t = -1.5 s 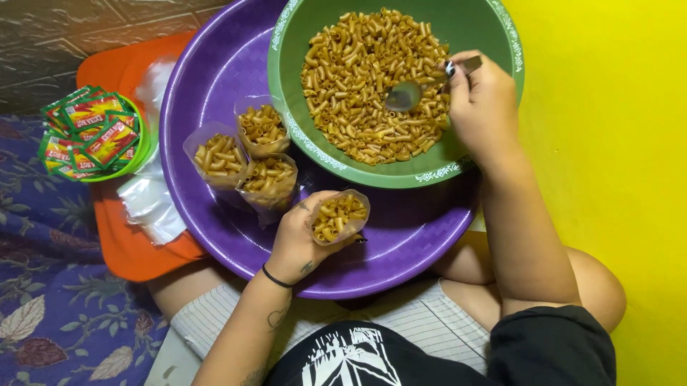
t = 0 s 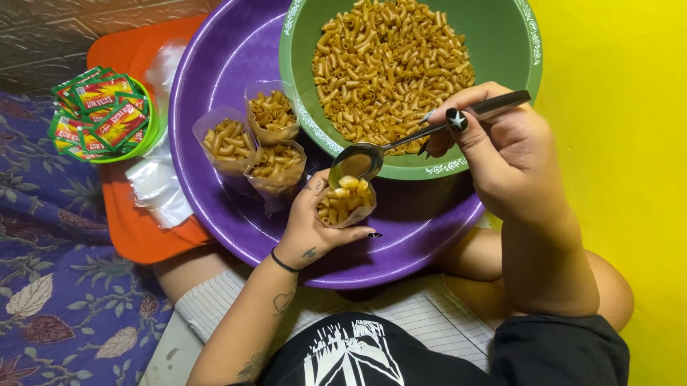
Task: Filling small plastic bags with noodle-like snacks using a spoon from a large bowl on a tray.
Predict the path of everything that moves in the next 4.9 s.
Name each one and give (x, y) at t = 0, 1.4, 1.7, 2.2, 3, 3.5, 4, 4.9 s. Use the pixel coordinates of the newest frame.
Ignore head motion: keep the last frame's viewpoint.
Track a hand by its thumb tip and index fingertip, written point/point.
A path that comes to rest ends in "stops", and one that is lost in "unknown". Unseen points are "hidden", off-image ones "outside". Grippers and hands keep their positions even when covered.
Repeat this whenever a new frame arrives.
metal spoon: (424, 133) (409, 99) (406, 106) (420, 129) (370, 212) (413, 117) (403, 107) (412, 89)
left hand: (370, 234)/(350, 175) (364, 224)/(352, 180) (368, 228)/(345, 175) (363, 218)/(350, 176) (361, 217)/(348, 171) (367, 227)/(339, 170) (366, 224)/(337, 170) (364, 219)/(353, 176)
right hand: (452, 119)/(438, 118) (435, 88)/(429, 80) (430, 85)/(422, 84) (455, 121)/(445, 109) (389, 249)/(364, 221) (450, 125)/(444, 120) (427, 95)/(423, 87) (434, 85)/(422, 74)

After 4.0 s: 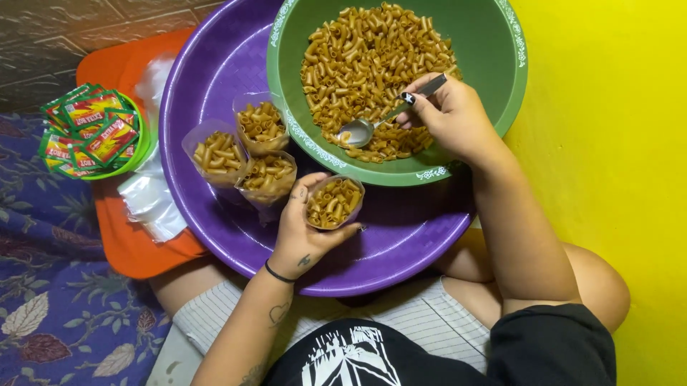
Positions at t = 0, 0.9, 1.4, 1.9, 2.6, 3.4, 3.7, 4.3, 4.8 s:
metal spoon: (391, 114) (397, 95) (392, 105) (413, 133) (392, 162) (401, 99) (413, 100) (436, 116) (399, 112)
left hand: (358, 230)/(328, 178) (356, 225)/(344, 182) (358, 231)/(333, 178) (357, 224)/(341, 184) (355, 221)/(338, 176) (350, 222)/(338, 186) (355, 225)/(341, 183) (351, 223)/(342, 189) (326, 239)/(313, 202)
right hand: (414, 100)/(409, 93) (418, 91)/(405, 81) (412, 85)/(405, 83) (441, 133)/(433, 117) (415, 176)/(403, 171) (422, 90)/(418, 83) (437, 83)/(432, 77) (467, 121)/(458, 106) (435, 95)/(444, 54)

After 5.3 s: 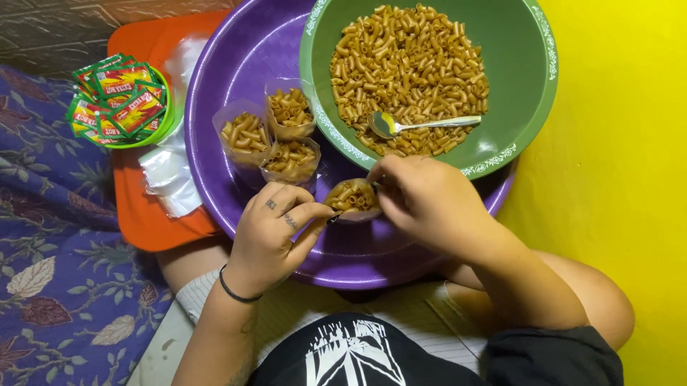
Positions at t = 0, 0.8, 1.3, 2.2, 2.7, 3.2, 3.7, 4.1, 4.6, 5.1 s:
snack-filled plastic bag: (352, 199) (258, 204) (257, 216) stops
empty clear plastic bag: hidden hidden (168, 163) (164, 165) (305, 224) (402, 189) (438, 141) (440, 141) (409, 149) (410, 162)
left hand: (327, 215)/(330, 214) (224, 207)/(232, 201) (187, 184)/(157, 167) (169, 179)/(167, 176) (278, 238)/(265, 234) (309, 238)/(290, 232) (418, 184)/(409, 152) (400, 165)/(387, 139) (404, 167)/(399, 163) (398, 182)/(393, 175)
right hand: (382, 194)/(378, 181) (289, 198)/(283, 190) (323, 199)/(315, 190) (340, 187)/(334, 177) (333, 255)/(329, 192) (529, 151)/(543, 138) (452, 163)/(450, 154) (437, 170)/(433, 151) (415, 185)/(435, 143) (450, 163)/(437, 149)

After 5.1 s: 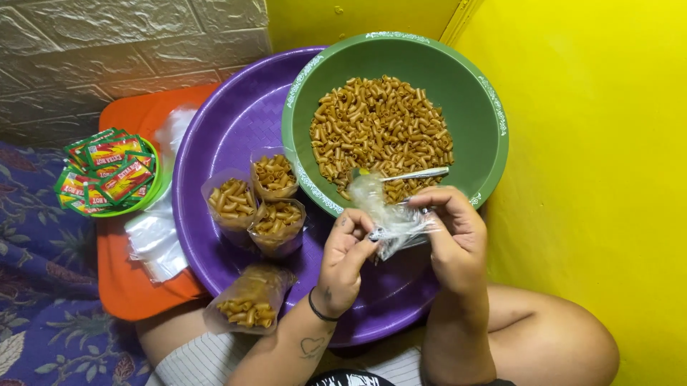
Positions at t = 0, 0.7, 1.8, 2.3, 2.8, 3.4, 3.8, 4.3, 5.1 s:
snack-filled plastic bag: (251, 301) (232, 299) (256, 263) (278, 257) (274, 250) (278, 245) (278, 242) (279, 246) (276, 265)
snack-filled plastic bag: (277, 225) (277, 225) (277, 225) (277, 225) (277, 225) (277, 225) (277, 225) (277, 225) (284, 205)
snack-filled plastic bag: (274, 175) (274, 175) (274, 175) (274, 175) (277, 160) (278, 151) stops
snack-filled plastic bag: (232, 203) (232, 203) (232, 203) (232, 203) (232, 203) (232, 203) (246, 190) stops
empty clear plastic bag: (386, 218) (385, 219) hidden (327, 283) stops
left hand: (377, 236)/(373, 231) (385, 249)/(384, 232) (282, 296)/(224, 266) (293, 276)/(251, 242) (290, 273)/(253, 227) (285, 272)/(255, 225) (283, 271)/(259, 226) (288, 274)/(260, 225) (298, 294)/(268, 250)
right hand: (422, 217)/(409, 206) (229, 356)/(220, 343) (274, 263)/(272, 264) (284, 149)/(271, 133) (282, 132)/(268, 128) (255, 157)/(239, 139) (246, 160)/(253, 156) (277, 147)/(268, 131) (300, 212)/(310, 211)

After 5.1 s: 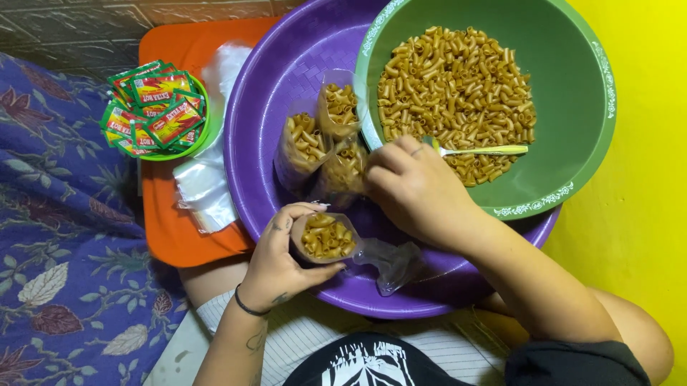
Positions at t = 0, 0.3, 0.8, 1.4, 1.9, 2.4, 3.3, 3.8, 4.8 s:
snack-filled plastic bag: (325, 237) (328, 238) (339, 234) (334, 226) (333, 224) (333, 226) (326, 226) (334, 215) (327, 202)
snack-filled plastic bag: (345, 174) (350, 197) (366, 205) (361, 173) (359, 174) (362, 184) (348, 181) (353, 170) hidden
left hand: (345, 269)/(318, 219) (342, 260)/(323, 216) (339, 264)/(330, 218) (340, 250)/(327, 214) (338, 251)/(327, 211) (338, 250)/(326, 210) (338, 250)/(323, 214) (337, 244)/(325, 205) (330, 230)/(298, 189)
right hand: (365, 184)/(375, 184) (357, 220)/(370, 221) (382, 176)/(380, 173) (368, 140)/(365, 139) (398, 183)/(390, 172) (391, 213)/(393, 191) (345, 207)/(350, 210) (365, 190)/(368, 187) (337, 164)/(340, 154)

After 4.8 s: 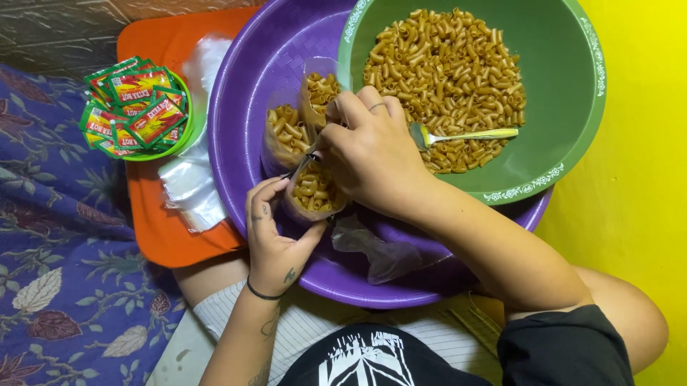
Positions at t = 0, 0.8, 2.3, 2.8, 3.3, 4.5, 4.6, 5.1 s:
metal spoon: (462, 136) (462, 136) (462, 136) (462, 136) (462, 136) (462, 136) (454, 126) (500, 96)
empty clear plastic bag: (377, 250) (357, 248) (440, 186) (430, 197) (428, 195) (429, 226) (435, 239) (421, 234)
left hand: (322, 220)/(286, 179) (343, 269)/(309, 250) (423, 239)/(405, 220) (401, 223)/(406, 214) (406, 227)/(397, 225) (431, 240)/(410, 195) (431, 240)/(421, 208) (426, 242)/(408, 204)
right hand: (323, 151)/(325, 142) (396, 270)/(376, 238) (501, 221)/(515, 219) (478, 220)/(467, 203) (458, 226)/(434, 218) (513, 132)/(506, 104) (506, 145)/(508, 134) (532, 89)/(527, 77)

